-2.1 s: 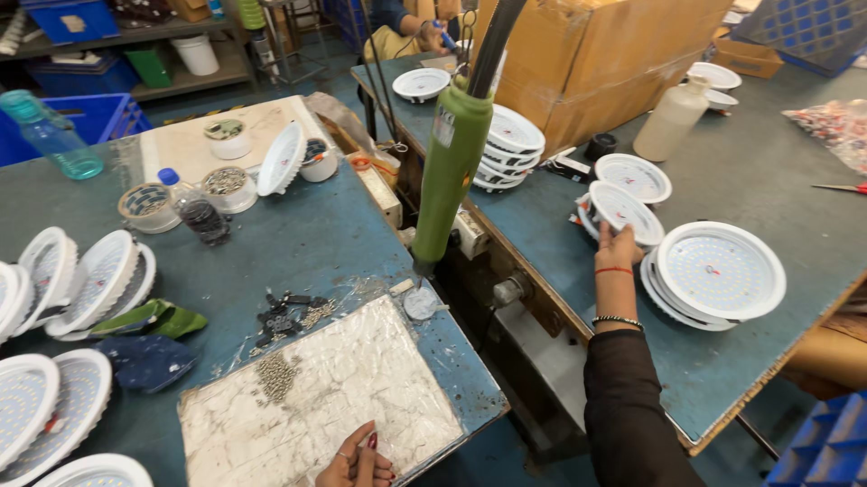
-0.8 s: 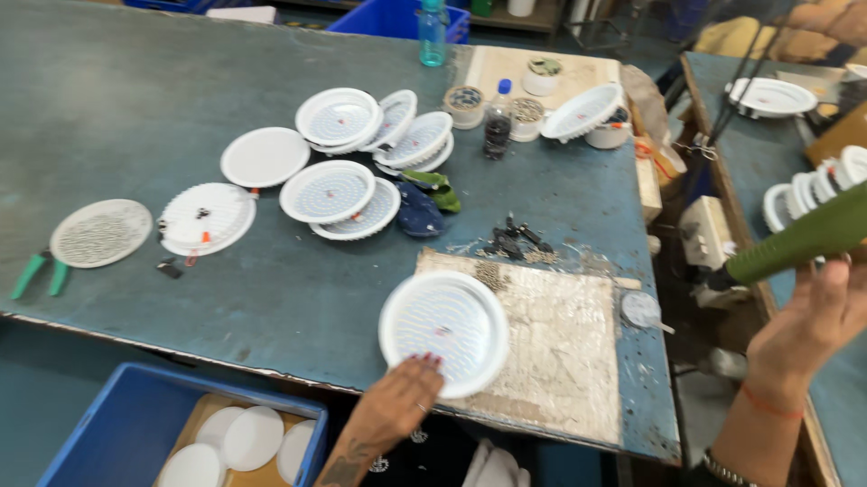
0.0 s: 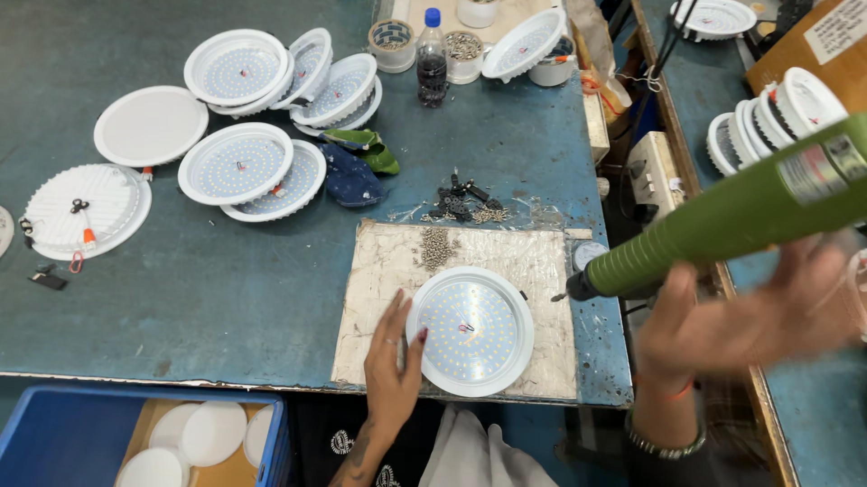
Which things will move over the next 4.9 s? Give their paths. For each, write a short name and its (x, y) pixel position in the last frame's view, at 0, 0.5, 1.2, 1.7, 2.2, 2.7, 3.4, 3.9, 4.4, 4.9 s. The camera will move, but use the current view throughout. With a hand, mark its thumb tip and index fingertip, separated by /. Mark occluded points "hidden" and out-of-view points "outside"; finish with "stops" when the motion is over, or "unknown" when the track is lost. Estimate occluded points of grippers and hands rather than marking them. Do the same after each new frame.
white round LED light housing: (470, 331) (482, 342) (482, 345) (481, 340) (468, 342) (466, 344) (464, 345) (468, 344) stops
left hand: (424, 336)/(411, 301) (420, 333)/(419, 311) (421, 334)/(419, 312) (434, 327)/(424, 296) (485, 370)/(479, 300) (479, 374)/(482, 304) (468, 375)/(490, 311) (459, 372)/(493, 318) (448, 373)/(497, 322) (456, 357)/(498, 316)
right hand: (690, 293)/(797, 270) (467, 370)/(449, 320) (458, 365)/(453, 312) (516, 321)/(525, 296) (526, 323)/(530, 300) stops

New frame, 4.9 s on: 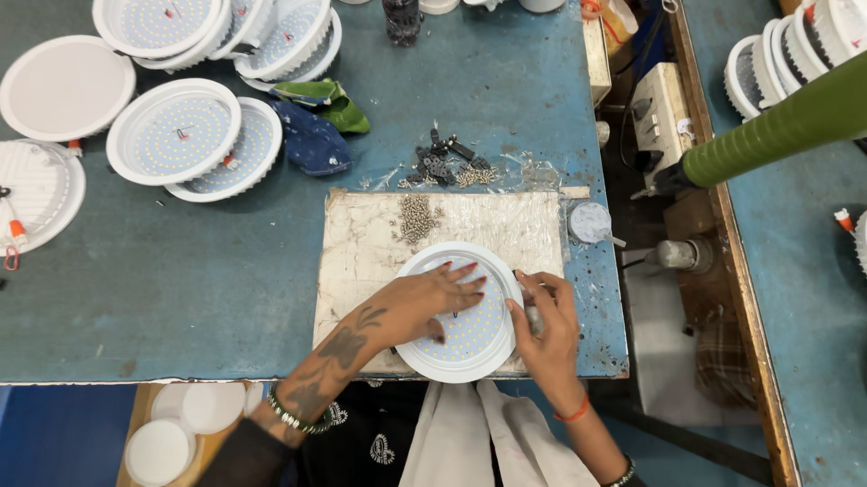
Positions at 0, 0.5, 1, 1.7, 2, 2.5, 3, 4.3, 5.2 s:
left hand: (440, 339)/(484, 292) (407, 313)/(400, 267) (407, 307)/(411, 266) (407, 304)/(410, 267) (407, 306)/(409, 265) (408, 304)/(409, 266) (408, 304)/(409, 268) (402, 302)/(409, 268) (376, 296)/(397, 264)
right hand: (511, 302)/(519, 271) (491, 341)/(479, 310) (467, 353)/(434, 331) (456, 351)/(435, 322) (452, 352)/(432, 320) (448, 348)/(431, 316) (447, 346)/(432, 314) (461, 355)/(435, 319) (457, 357)/(434, 317)

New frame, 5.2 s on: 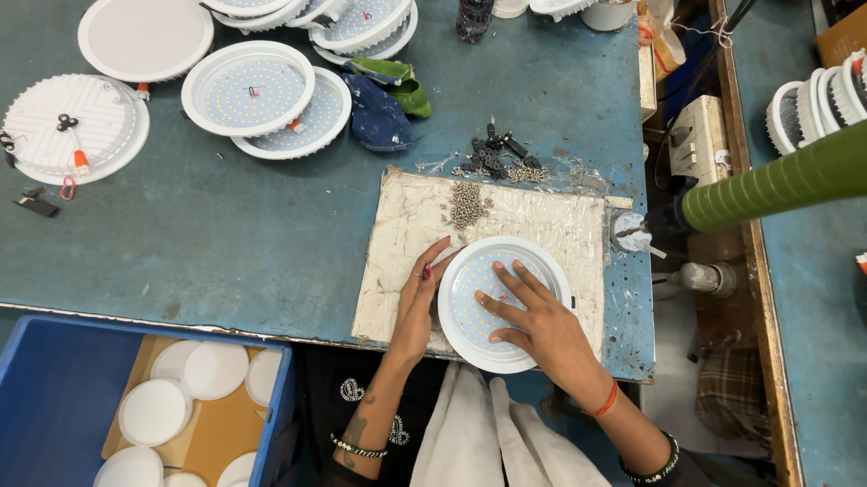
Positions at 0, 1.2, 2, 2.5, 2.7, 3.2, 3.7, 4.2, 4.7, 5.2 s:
left hand: (427, 268)/(447, 242) (454, 290)/(441, 237) (453, 289)/(440, 235) (454, 288)/(438, 234) (452, 287)/(438, 234) (452, 286)/(438, 234) (452, 286)/(437, 235) (418, 268)/(429, 233) (440, 295)/(434, 238) (439, 295)/(434, 238)
right hand: (492, 340)/(476, 297) (504, 341)/(476, 321) (511, 332)/(478, 323) (511, 329)/(477, 325) (512, 330)/(476, 325) (513, 328)/(478, 327) (512, 329)/(479, 329) (510, 332)/(480, 331) (507, 336)/(476, 322) (504, 340)/(472, 321)

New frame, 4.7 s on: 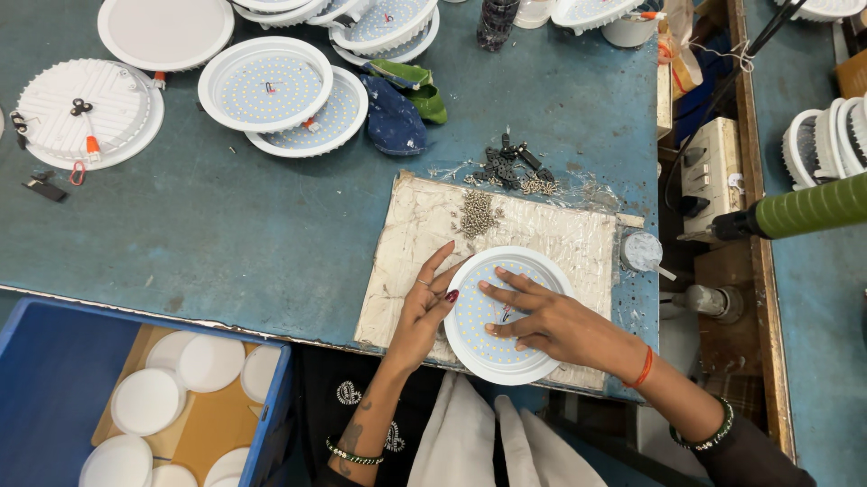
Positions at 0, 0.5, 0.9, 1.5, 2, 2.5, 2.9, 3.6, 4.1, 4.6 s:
white round LED light housing: (508, 315) (508, 315) (508, 316) (512, 320) (517, 322) (517, 322) (517, 322) (524, 325) stops
green electric screwdriver: (817, 207) (817, 207) (817, 207) (817, 207) (817, 207) (817, 207) (817, 207) (817, 207) outside hidden
left hand: (454, 304)/(452, 245) (453, 303)/(452, 245) (452, 303)/(453, 245) (458, 300)/(450, 245) (461, 298)/(451, 244) (462, 297)/(449, 243) (461, 298)/(447, 242) (452, 223)/(457, 212) (460, 210)/(461, 207) (537, 302)/(535, 271)
right hand: (520, 349)/(489, 333) (516, 353)/(486, 332) (516, 352)/(484, 332) (524, 356)/(489, 339) (525, 355)/(494, 339) (525, 359)/(495, 338) (523, 361)/(497, 342) outside outside outside/(798, 224)

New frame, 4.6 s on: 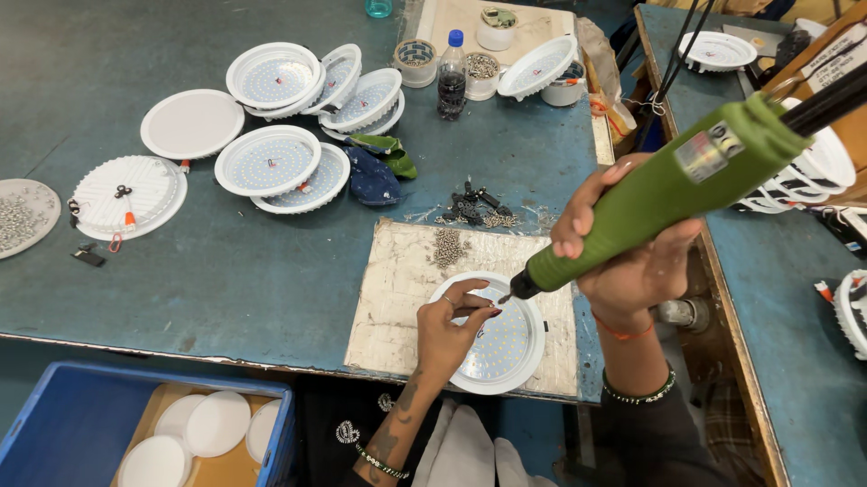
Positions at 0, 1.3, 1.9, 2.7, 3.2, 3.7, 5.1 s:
green electric screwdriver: (650, 200) (606, 252) (513, 237) (484, 244) (622, 209) (629, 231) (614, 238)
left hand: (491, 309)/(485, 283) (515, 394)/(490, 339) (485, 388)/(490, 335) (488, 386)/(491, 335) (473, 361)/(479, 318) (430, 256)/(429, 254) (478, 309)/(463, 290)
right hand: (705, 229)/(613, 197) (628, 293)/(577, 241) (523, 270)/(496, 225) (494, 277)/(469, 234) (655, 245)/(598, 200) (652, 261)/(600, 211) (643, 272)/(583, 217)

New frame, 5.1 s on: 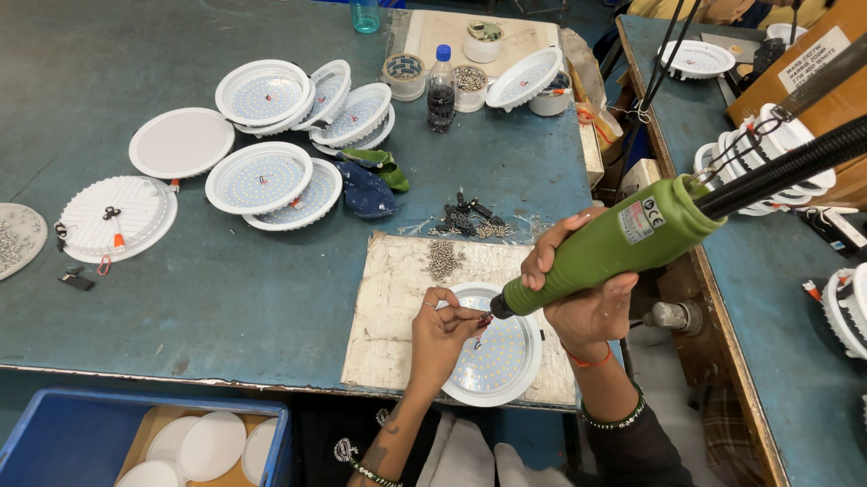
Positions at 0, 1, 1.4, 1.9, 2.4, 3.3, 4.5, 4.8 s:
green electric screwdriver: (606, 249) (563, 254) (555, 250) (550, 229) (547, 233) (666, 248) (623, 265) (622, 265)
left hand: (474, 319)/(458, 301) (510, 399)/(506, 348) (499, 395)/(507, 346) (494, 394)/(504, 347) (489, 401)/(503, 354) (422, 285)/(427, 275) (455, 322)/(461, 354) (462, 323)/(467, 355)
right hand: (636, 280)/(574, 227) (574, 277)/(545, 235) (565, 272)/(534, 233) (572, 238)/(525, 216) (566, 248)/(520, 224) (709, 275)/(638, 236) (670, 303)/(579, 249) (669, 304)/(577, 251)

